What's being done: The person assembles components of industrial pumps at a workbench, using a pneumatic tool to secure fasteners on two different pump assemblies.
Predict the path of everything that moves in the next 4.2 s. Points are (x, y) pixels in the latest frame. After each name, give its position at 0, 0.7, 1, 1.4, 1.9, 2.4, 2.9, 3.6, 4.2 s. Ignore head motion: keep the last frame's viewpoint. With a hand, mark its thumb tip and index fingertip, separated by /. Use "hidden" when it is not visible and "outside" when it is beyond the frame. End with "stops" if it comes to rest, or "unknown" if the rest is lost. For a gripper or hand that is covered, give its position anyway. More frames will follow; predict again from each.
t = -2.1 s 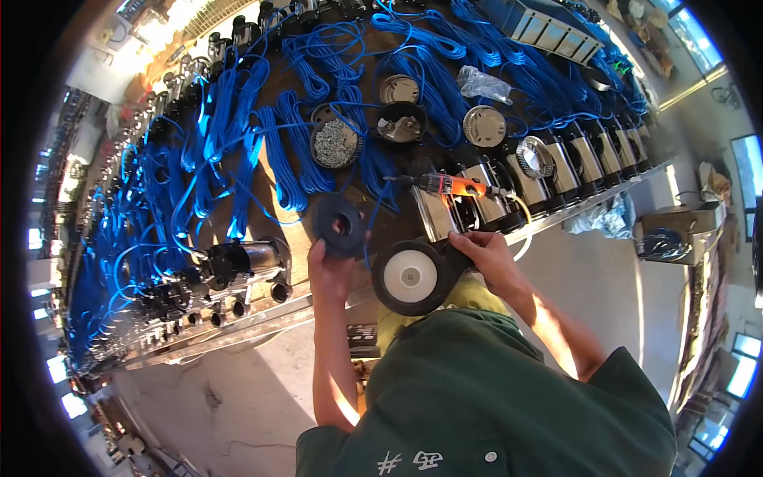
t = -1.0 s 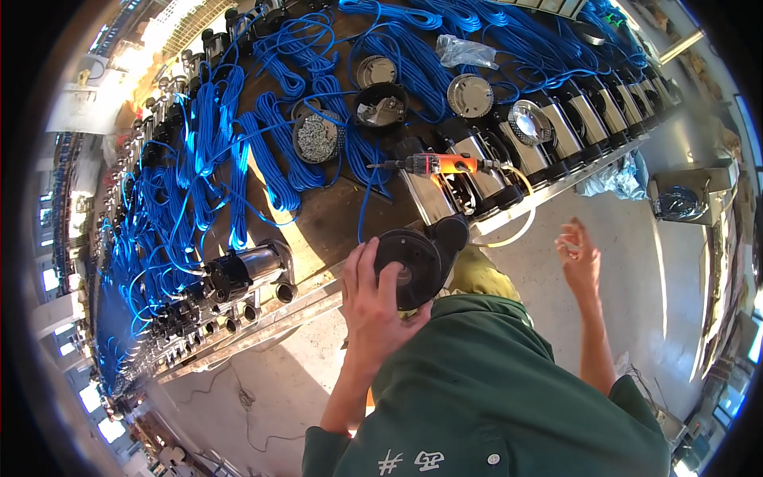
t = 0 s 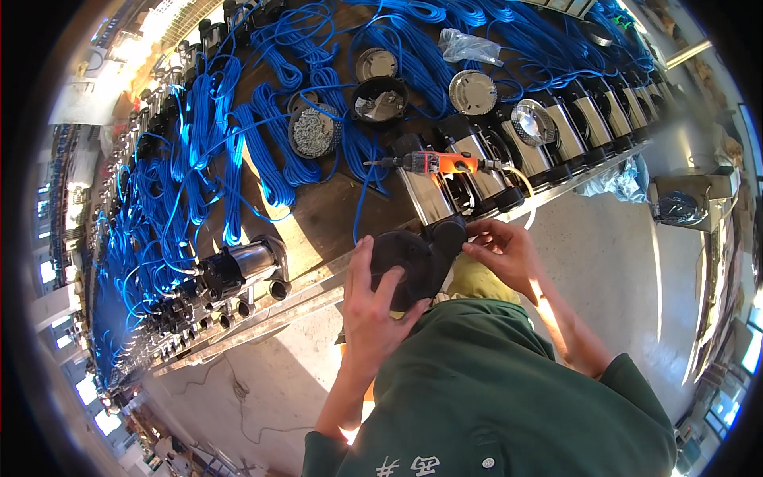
orange pneumatic screwdriver: (440, 162) (440, 162) (447, 165) (466, 152) (545, 161) (548, 223) (549, 226) (469, 204) (443, 211)
left hand: (422, 298)/(401, 272) (304, 157)/(297, 149) (322, 132)/(317, 122) (296, 130)/(306, 130) (287, 132)/(296, 131) (341, 235)/(366, 229) (360, 235)/(383, 243) (351, 269)/(356, 281) (392, 281)/(386, 283)
right hand: (469, 247)/(469, 233) (431, 156)/(419, 162) (439, 151)/(431, 163) (464, 134)/(458, 147) (540, 141)/(541, 106) (508, 210)/(486, 111) (506, 222)/(479, 136) (423, 210)/(414, 168) (393, 226)/(382, 197)

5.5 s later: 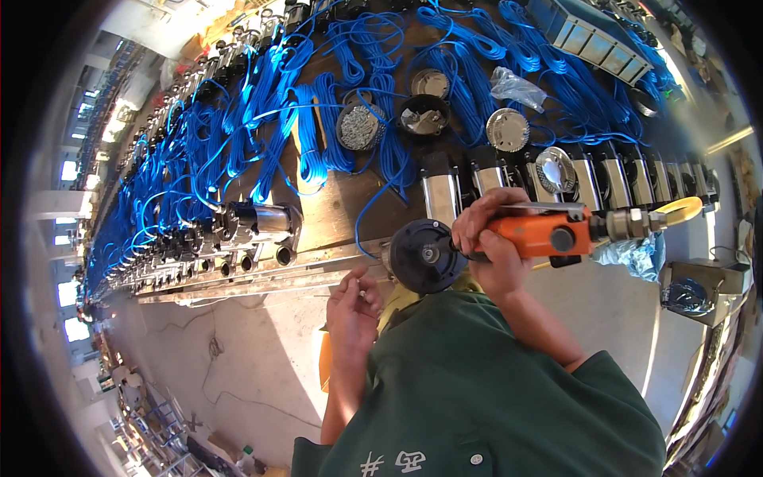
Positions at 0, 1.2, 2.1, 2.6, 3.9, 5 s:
orange pneumatic screwdriver: (525, 235) (508, 279) (511, 265) (525, 251) (471, 210) (572, 240)
left hand: (353, 278)/(360, 270) (403, 282)/(407, 272) (389, 278)/(401, 267) (399, 259)/(414, 261) (385, 216)/(392, 217) (421, 228)/(431, 233)
right hand: (476, 233)/(491, 199) (463, 279)/(469, 257) (479, 269)/(475, 223) (492, 252)/(491, 212) (424, 210)/(425, 183) (553, 232)/(552, 189)

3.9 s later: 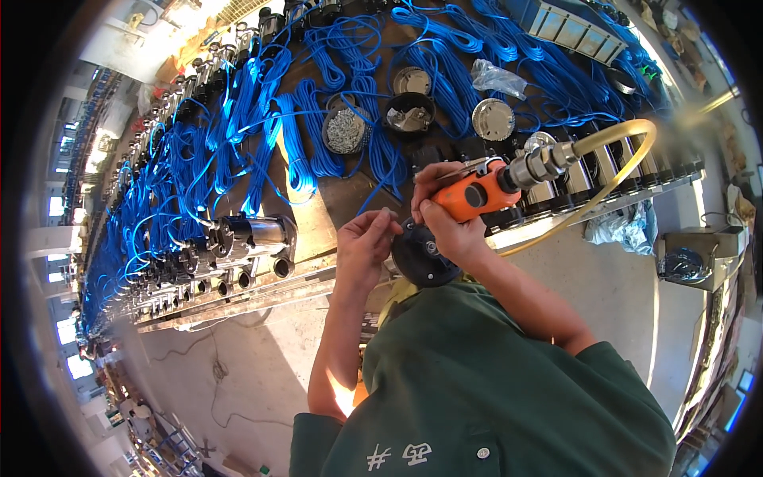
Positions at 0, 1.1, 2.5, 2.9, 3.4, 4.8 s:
orange pneumatic screwdriver: (471, 197) (575, 213) (555, 261) (583, 262) (590, 254) (545, 240)
left hand: (384, 213)/(390, 214) (424, 219)/(434, 224) (407, 267)/(414, 273) (437, 268)/(437, 267) (459, 255)/(459, 260) (415, 266)/(422, 262)
right hand: (424, 202)/(423, 175) (557, 207)/(550, 166) (517, 261)/(520, 222) (556, 263)/(553, 216) (567, 253)/(574, 217) (517, 243)/(507, 199)

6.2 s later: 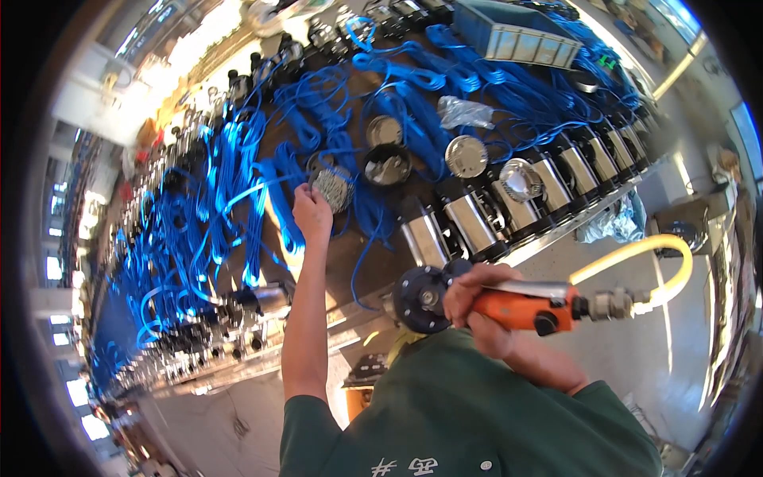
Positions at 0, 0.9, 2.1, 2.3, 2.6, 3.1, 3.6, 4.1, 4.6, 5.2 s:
orange pneumatic screwdriver: (513, 308) (589, 284) (565, 277) (570, 283) (572, 290) (569, 295) (582, 271) (578, 250) (570, 250) (569, 251)
shiny round metal strainer cover: (384, 132) (392, 116) (432, 298) stops
left hand: (320, 187)/(317, 184) (403, 123)/(381, 104) (446, 326)/(430, 280) (408, 237)/(391, 215) (372, 164)/(375, 161) (377, 166)/(378, 164) (358, 171)/(365, 165) (395, 236)/(409, 239) (414, 254)/(426, 254) (435, 246)/(443, 255)
right hand: (468, 308)/(469, 274) (573, 276)/(572, 262) (553, 274)/(546, 256) (562, 277)/(556, 259) (564, 285)/(561, 271) (560, 290)/(556, 277) (570, 267)/(565, 250) (547, 245)/(554, 203) (546, 245)/(545, 206) (542, 246)/(550, 213)

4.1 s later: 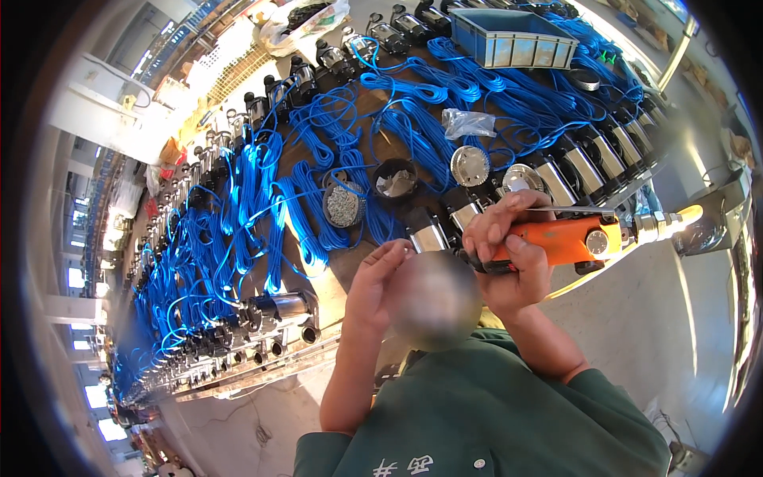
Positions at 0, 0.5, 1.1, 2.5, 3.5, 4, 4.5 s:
orange pneumatic screwdriver: (548, 243) (543, 245) (549, 247) (517, 266) (501, 281) (506, 287) (507, 288)
left hand: (391, 243)/(404, 244) (408, 258)/(420, 258) (429, 251)/(438, 259) (364, 316)/(375, 303) (393, 302)/(408, 311) stops
right hand: (515, 240)/(521, 199) (518, 241)/(516, 204) (521, 244)/(528, 211) (477, 274)/(480, 234) (470, 292)/(463, 257) (474, 298)/(468, 264) (474, 300)/(469, 265)

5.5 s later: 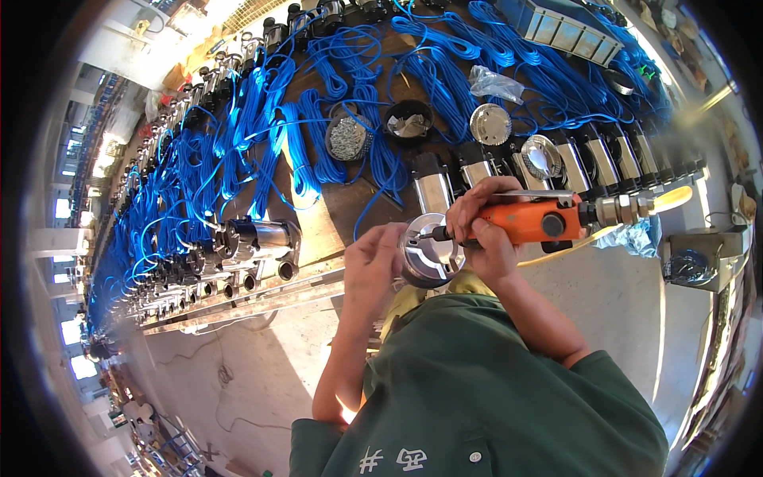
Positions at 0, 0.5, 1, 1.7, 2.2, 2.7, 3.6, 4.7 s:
steel and black pump with blue cord: (434, 205) (434, 205) (434, 205) (434, 205) (434, 205) (434, 205) (441, 211) (323, 232)
orange pneumatic screwdriver: (519, 223) (479, 219) (515, 226) (556, 227) (538, 250) (518, 252) (531, 182) (481, 171)
left hand: (387, 228)/(402, 234) (357, 248)/(364, 238) (387, 241)/(401, 242) (413, 239)/(424, 251) (449, 291)/(445, 262) (446, 290)/(437, 247) (442, 280)/(444, 222) (338, 253)/(342, 263)
right hand: (470, 222)/(479, 193) (437, 227)/(439, 207) (474, 233)/(481, 183) (513, 234)/(506, 190) (495, 256)/(503, 225) (478, 259)/(485, 239) (512, 169)/(506, 177) (318, 249)/(314, 204)

